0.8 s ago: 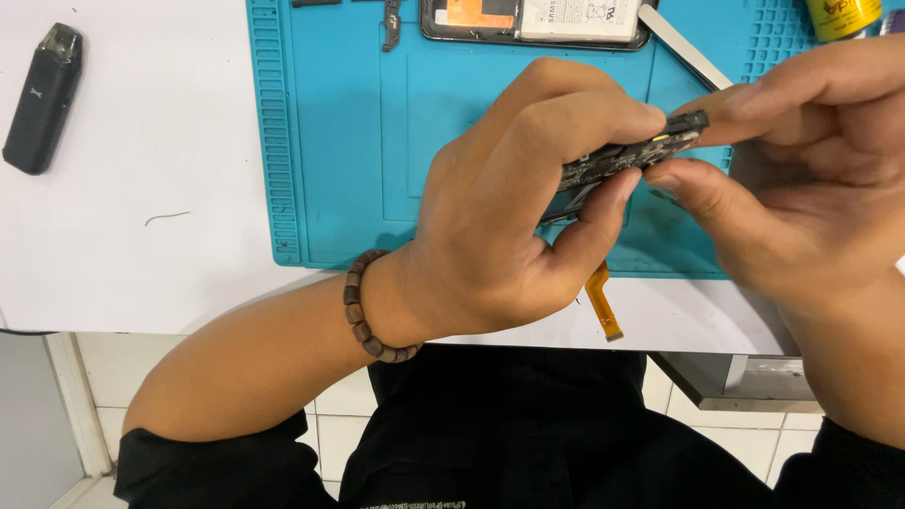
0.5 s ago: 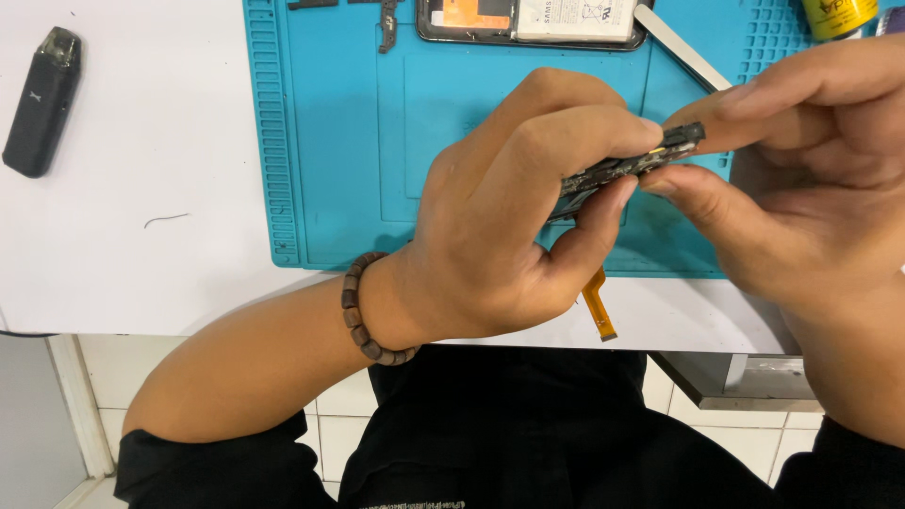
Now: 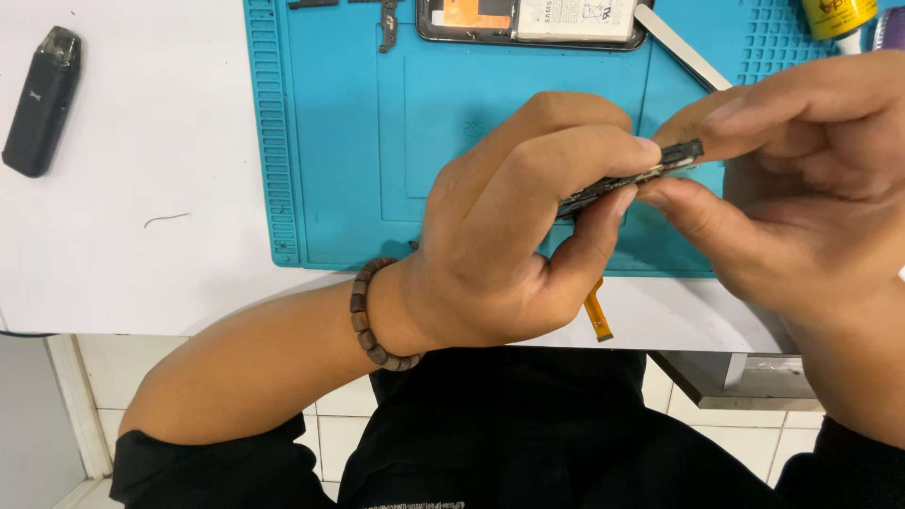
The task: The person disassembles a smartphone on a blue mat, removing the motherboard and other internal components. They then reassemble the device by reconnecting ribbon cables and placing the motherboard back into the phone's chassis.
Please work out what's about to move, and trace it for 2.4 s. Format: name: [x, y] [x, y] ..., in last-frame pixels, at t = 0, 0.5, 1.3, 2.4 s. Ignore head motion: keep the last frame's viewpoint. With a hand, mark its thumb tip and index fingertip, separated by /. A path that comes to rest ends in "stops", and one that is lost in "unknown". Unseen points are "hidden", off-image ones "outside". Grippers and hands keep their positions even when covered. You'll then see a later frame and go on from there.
black phone chassis with motherboard and orange ribbon cable: [597, 192] [591, 166] [588, 137] [592, 130]
left hand: [625, 170]/[636, 150] [611, 166]/[637, 124] [604, 133]/[614, 76] [605, 131]/[611, 67]
right hand: [650, 194]/[738, 119] [647, 184]/[719, 90] [676, 132]/[678, 116] [674, 156]/[692, 162]

